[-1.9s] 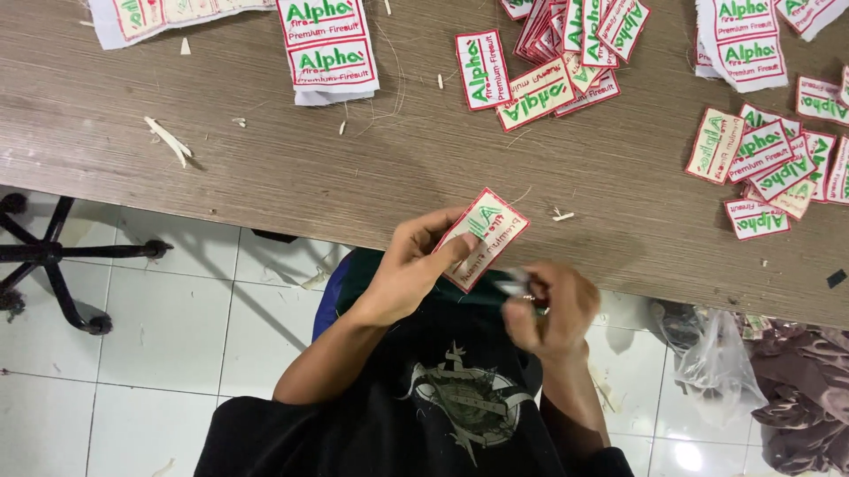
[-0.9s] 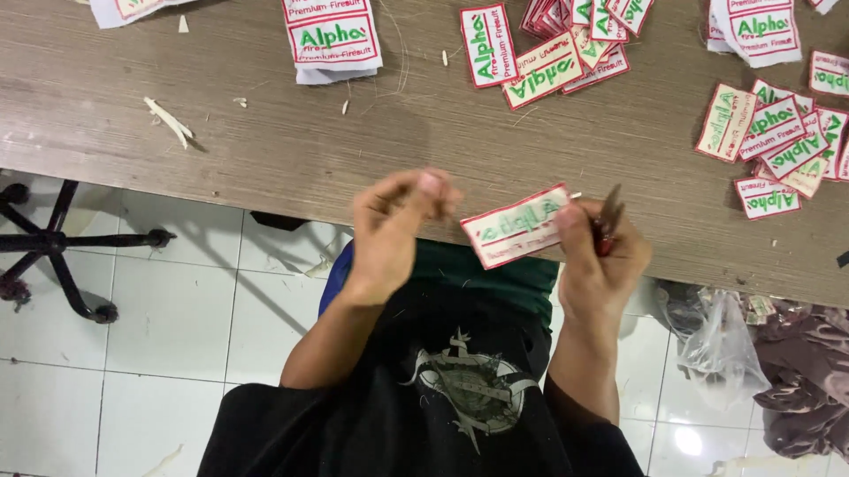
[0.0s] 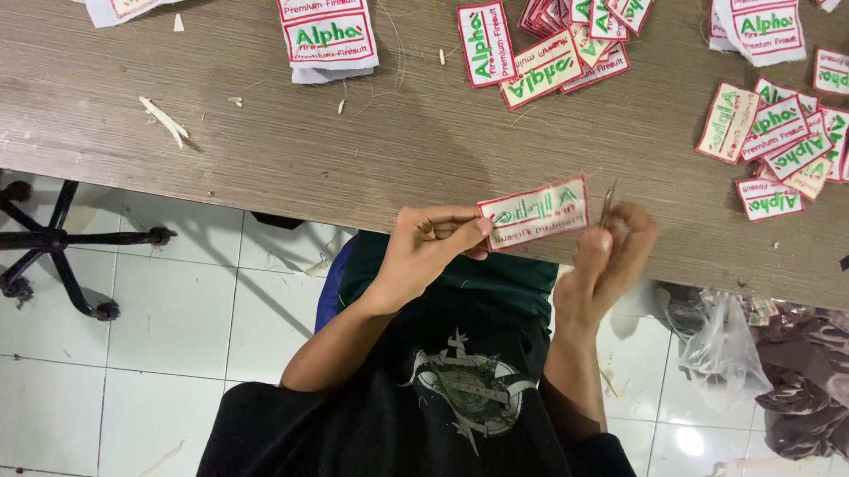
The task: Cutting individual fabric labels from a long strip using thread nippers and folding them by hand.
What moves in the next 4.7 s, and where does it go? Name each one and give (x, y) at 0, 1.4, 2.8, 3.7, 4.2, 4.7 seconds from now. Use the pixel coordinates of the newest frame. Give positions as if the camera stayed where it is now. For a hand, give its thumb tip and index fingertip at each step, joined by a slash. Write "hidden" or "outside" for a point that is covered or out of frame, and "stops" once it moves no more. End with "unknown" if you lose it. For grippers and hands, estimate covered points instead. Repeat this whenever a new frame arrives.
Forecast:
red-handled thread nippers: (606, 215) (532, 254) (598, 246) (532, 243) (532, 241) (565, 242)
red-bordered Alpha fabric label: (533, 213) (514, 205) (517, 211) (425, 192) (433, 201) (443, 213)
left hand: (487, 226)/(496, 211) (469, 236)/(465, 183) (475, 238)/(451, 186) (464, 220)/(455, 196) (469, 231)/(462, 203) (473, 243)/(464, 200)
right hand: (606, 236)/(606, 214) (522, 249)/(546, 243) (578, 241)/(592, 241) (514, 246)/(545, 236) (511, 244)/(540, 239) (544, 214)/(539, 222)

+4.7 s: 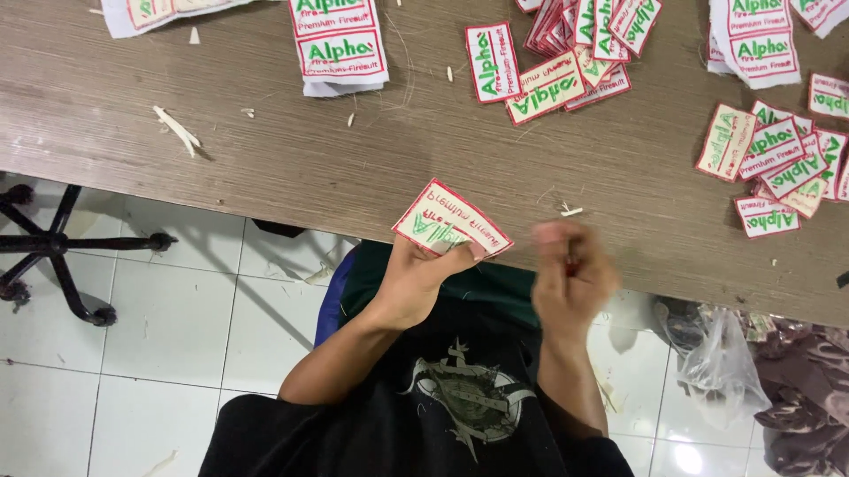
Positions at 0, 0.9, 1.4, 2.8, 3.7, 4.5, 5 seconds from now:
red-handled thread nippers: (572, 257) (609, 245) (781, 235) hidden hidden hidden (647, 89)
red-bordered Alpha fabric label: (452, 225) (524, 234) (767, 160) (770, 189) stops
red-bordered Alpha fabric label: (545, 90) (545, 90) (545, 90) (545, 90) (545, 90) (581, 87) (578, 66)
red-bordered Alpha fabric label: (726, 142) (726, 142) (726, 142) (793, 119) (766, 184) (742, 154) (742, 154)
left hand: (480, 255)/(472, 213) (483, 204)/(491, 167) (463, 199)/(456, 165) (469, 202)/(467, 175) (467, 203)/(464, 178) (533, 96)/(541, 85) (542, 88)/(545, 100)
right hand: (551, 228)/(545, 236) (545, 236)/(563, 238) (760, 189)/(765, 217) (796, 105)/(775, 126) (736, 161)/(756, 172) (581, 92)/(623, 77) (619, 68)/(612, 74)

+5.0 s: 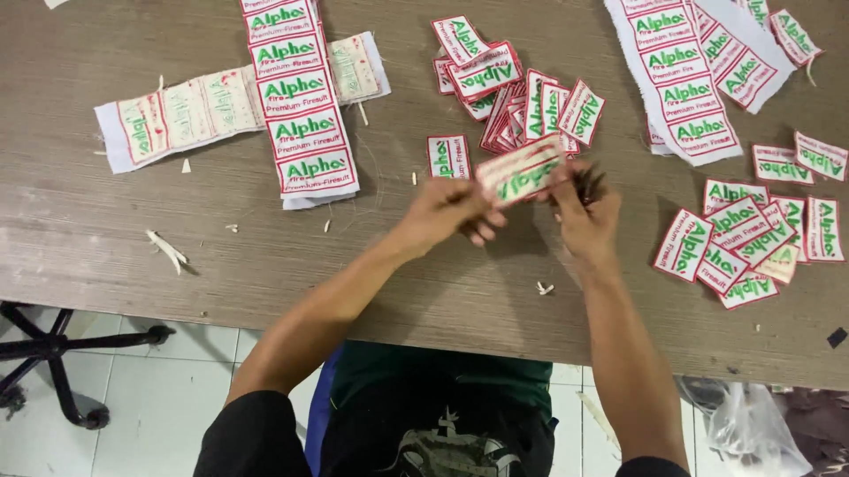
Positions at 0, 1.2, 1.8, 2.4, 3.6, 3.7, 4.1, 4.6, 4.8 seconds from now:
red-handled thread nippers: (586, 186) (520, 216) (551, 193) (531, 206) (535, 204) (539, 208) (564, 202) (543, 211) (535, 211)
red-bordered Alpha fabric label: (521, 171) (483, 180) (460, 173) (465, 178) (466, 184) (465, 185) (484, 204) (467, 184) (466, 183)
left hand: (490, 195)/(495, 203) (482, 184)/(467, 174) (473, 192)/(458, 173) (476, 199)/(466, 178) (481, 200)/(479, 189) (480, 202)/(479, 189) (495, 218)/(497, 207) (479, 203)/(478, 193) (479, 202)/(478, 195)
right hand: (558, 170)/(554, 174) (491, 214)/(501, 228) (538, 193)/(550, 186) (518, 204)/(531, 201) (517, 201)/(536, 197) (521, 198)/(532, 199) (536, 186)/(535, 194) (521, 208)/(545, 198) (518, 210)/(542, 202)

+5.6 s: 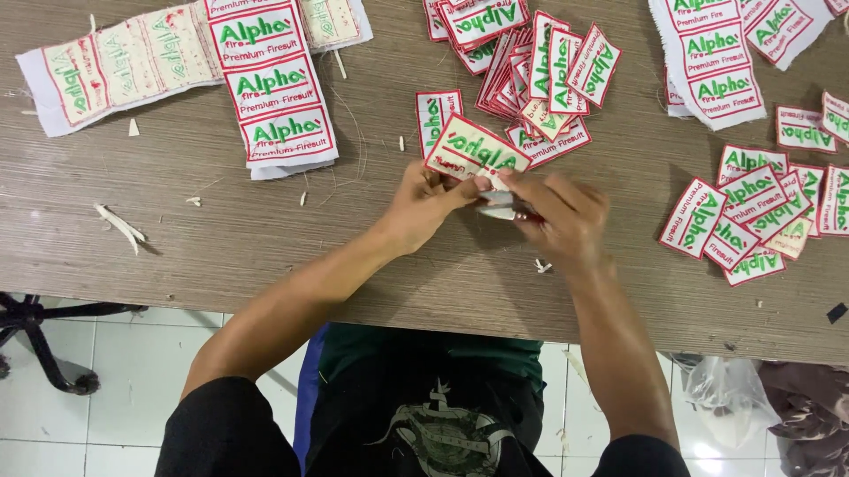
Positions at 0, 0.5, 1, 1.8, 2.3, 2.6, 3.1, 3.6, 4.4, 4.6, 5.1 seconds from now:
red-handled thread nippers: (511, 208) (555, 184) (536, 180) (552, 192) hidden hidden hidden hidden hidden hidden hidden
red-bordered Alpha fabric label: (476, 155) (477, 171) (485, 189) (486, 188) (472, 255) (470, 294) (473, 314) (479, 326) (482, 338) (483, 339) (485, 345)
left hand: (494, 182)/(490, 175) (487, 178)/(485, 168) (488, 173)/(487, 173) (426, 120)/(441, 98) (472, 248)/(467, 238) (469, 290)/(468, 276) (476, 308)/(476, 291) (483, 318)/(483, 304) (487, 331)/(487, 320) stops
right hand: (502, 206)/(506, 178) (516, 171)/(520, 181) (516, 175)/(528, 181) (519, 184)/(524, 200) (542, 255)/(525, 279) (517, 293)/(507, 320) (518, 304)/(507, 336) (514, 309)/(504, 341) (511, 310)/(514, 347) (507, 311)/(513, 347) (507, 308)/(505, 342)

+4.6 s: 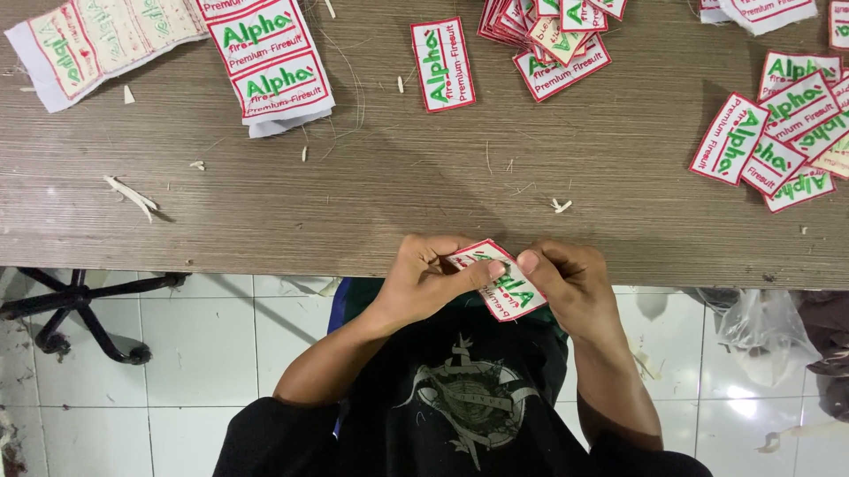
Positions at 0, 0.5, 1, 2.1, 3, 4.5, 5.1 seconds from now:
red-handled thread nippers: hidden hidden (551, 262) (579, 235) hidden (555, 274) (537, 256)
red-bordered Alpha fabric label: (497, 280) (499, 285) (484, 259) (497, 247) (462, 247) (440, 234) (448, 243)
left hand: (500, 272)/(501, 262) (504, 274)/(503, 263) (496, 247)/(491, 238) (485, 260)/(476, 239) (481, 260)/(468, 239) (468, 232)/(449, 220) (473, 246)/(461, 224)
right hand: (522, 251)/(529, 288) (522, 248)/(521, 282) (519, 260)/(530, 281) (550, 218)/(547, 229) (534, 259)/(523, 290) (524, 261)/(521, 267) (520, 255)/(542, 253)

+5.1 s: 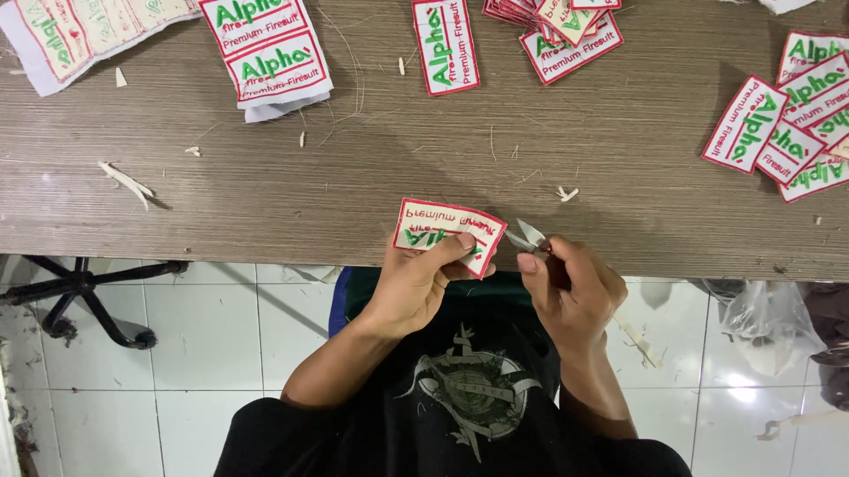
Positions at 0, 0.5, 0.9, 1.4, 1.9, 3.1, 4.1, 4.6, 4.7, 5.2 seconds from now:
red-handled thread nippers: (541, 249) (551, 254) (533, 269) (532, 269) (523, 266) (589, 249) (538, 257) (617, 240) (676, 222) (603, 318)
red-bordered Alpha fabric label: (450, 236) (450, 242) (457, 242) (447, 223) (449, 225) (469, 245) (486, 287) (493, 297) (486, 298) (524, 245)
left hand: (475, 239)/(464, 216) (474, 245)/(453, 226) (477, 240)/(448, 249) (477, 225)/(460, 206) (474, 228)/(459, 205) (493, 253)/(475, 234) (493, 294)/(499, 288) (492, 306)/(498, 305) (492, 306)/(496, 306) (433, 248)/(442, 238)
right hand: (525, 249)/(547, 246) (540, 249)/(547, 254) (513, 252)/(521, 256) (508, 272)/(539, 262) (503, 264)/(530, 263) (562, 221)/(553, 231) (513, 255)/(543, 252) (580, 213)/(573, 224) (641, 201)/(618, 239) (558, 290)/(574, 280)

